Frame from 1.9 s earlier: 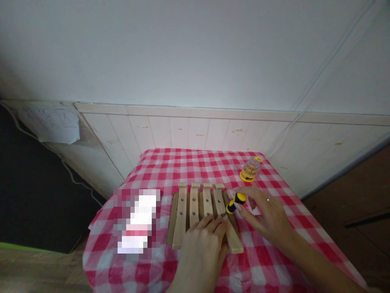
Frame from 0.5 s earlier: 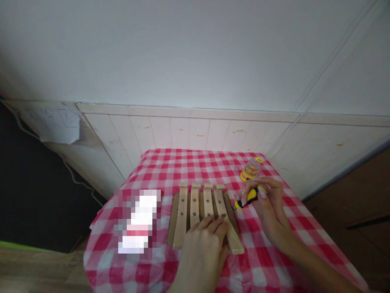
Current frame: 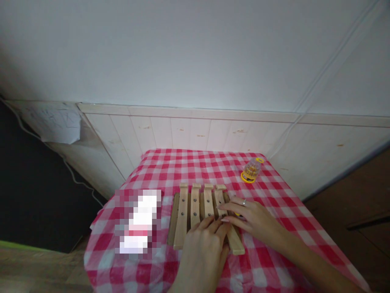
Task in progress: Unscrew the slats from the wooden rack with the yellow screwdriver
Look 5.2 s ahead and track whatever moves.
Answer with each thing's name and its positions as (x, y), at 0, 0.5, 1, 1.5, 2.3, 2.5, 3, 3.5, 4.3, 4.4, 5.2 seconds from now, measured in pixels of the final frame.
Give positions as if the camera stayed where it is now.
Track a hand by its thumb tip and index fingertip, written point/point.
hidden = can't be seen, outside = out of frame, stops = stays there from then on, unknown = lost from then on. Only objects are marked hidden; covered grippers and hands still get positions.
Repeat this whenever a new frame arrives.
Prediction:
yellow and black screwdriver: (244, 207) hidden hidden hidden (233, 193) (237, 189) (289, 186) (277, 177) (276, 177) (281, 179) (216, 189)
curved wooden slat: (224, 216) (224, 216) (224, 216) (224, 216) (224, 215) (231, 214) (282, 211) (271, 197) (270, 195) stops
left hand: (218, 241)/(231, 224) (220, 241)/(233, 226) (219, 239)/(231, 224) (217, 242)/(231, 224) (218, 241)/(230, 222) (218, 242)/(223, 220) (220, 240)/(225, 228) (220, 240)/(225, 229) (221, 244)/(228, 233) (223, 244)/(229, 232) (200, 240)/(215, 225)
right hand: (223, 214)/(218, 211) (227, 213)/(222, 215) (229, 210)/(226, 215) (248, 195)/(246, 199) (221, 192)/(215, 183) (227, 183)/(219, 178) (277, 182)/(268, 175) (269, 175)/(262, 170) (268, 174)/(261, 169) (273, 175)/(265, 171) (217, 183)/(206, 178)

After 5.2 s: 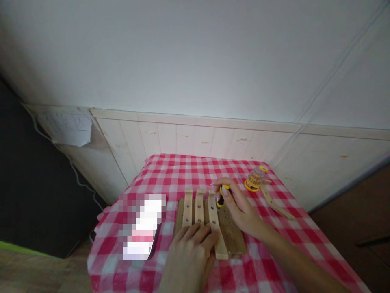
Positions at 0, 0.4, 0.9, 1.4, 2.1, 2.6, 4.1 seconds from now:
right hand: (224, 190)/(213, 185) (222, 188)/(214, 188) (225, 186)/(217, 186) (229, 184)/(220, 183) (218, 192)/(217, 185) (215, 192)/(217, 193) (222, 192)/(213, 187)

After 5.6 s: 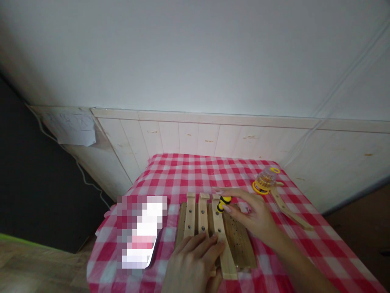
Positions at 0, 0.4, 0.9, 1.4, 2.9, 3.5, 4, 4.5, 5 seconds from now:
yellow and black screwdriver: (223, 203) (223, 201) (223, 203) (231, 207) (223, 201) (222, 202) (226, 202) (225, 207) (224, 202)
right hand: (224, 203)/(219, 195) (228, 195)/(218, 189) (225, 197)/(221, 197) (226, 200)/(223, 200) (227, 199)/(217, 188) (226, 197)/(220, 195) (227, 197)/(222, 192) (224, 203)/(216, 201) (229, 201)/(220, 194)

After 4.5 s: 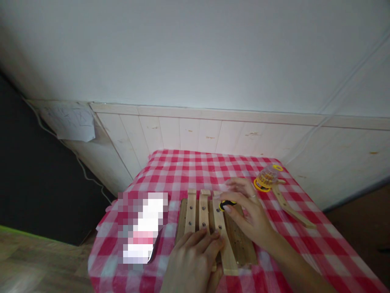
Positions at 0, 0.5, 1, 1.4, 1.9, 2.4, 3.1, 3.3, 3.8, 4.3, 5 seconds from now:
right hand: (226, 200)/(217, 198) (231, 198)/(222, 191) (230, 195)/(221, 186) (223, 198)/(219, 190) (225, 201)/(218, 189) (229, 200)/(219, 184) (232, 197)/(220, 193) (226, 200)/(223, 196) (231, 199)/(220, 191) (232, 194)/(223, 180) (232, 196)/(221, 183)

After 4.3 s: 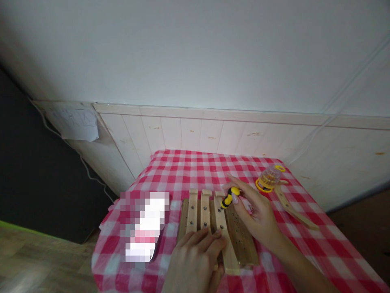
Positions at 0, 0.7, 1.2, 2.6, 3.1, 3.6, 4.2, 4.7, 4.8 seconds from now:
left hand: (211, 262)/(228, 240) (212, 263)/(229, 241) (212, 262)/(228, 240) (213, 263)/(228, 241) (213, 264)/(229, 240) (213, 263)/(230, 240) (213, 249)/(227, 237) stops
right hand: (234, 194)/(225, 180) (234, 196)/(222, 183) (232, 194)/(221, 182) (227, 201)/(218, 188) (229, 197)/(225, 193) (229, 198)/(224, 194) (228, 196)/(219, 187) (228, 194)/(222, 189) (230, 192)/(224, 178)

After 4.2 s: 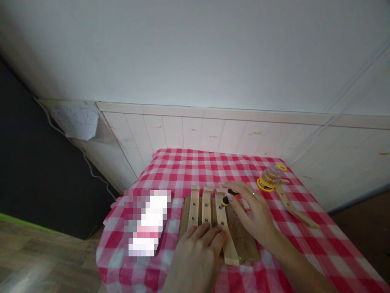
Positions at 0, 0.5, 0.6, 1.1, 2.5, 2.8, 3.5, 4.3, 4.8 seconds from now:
yellow and black screwdriver: (229, 197) (232, 197) (231, 194) (231, 196) (234, 197) (239, 196) (233, 198) (234, 193) (230, 200)
left hand: (214, 246)/(228, 234) (213, 246)/(227, 233) (214, 246)/(227, 234) (214, 248)/(227, 234) outside/(229, 238) (247, 281)/(230, 237) (234, 271)/(228, 234) (229, 260)/(228, 234) (231, 259)/(228, 234)
right hand: (229, 194)/(220, 185) (229, 192)/(223, 187) (231, 190)/(226, 176) (228, 192)/(222, 183) (232, 194)/(225, 184) (239, 193)/(233, 183) (232, 194)/(225, 188) (233, 189)/(227, 183) (230, 198)/(221, 192)

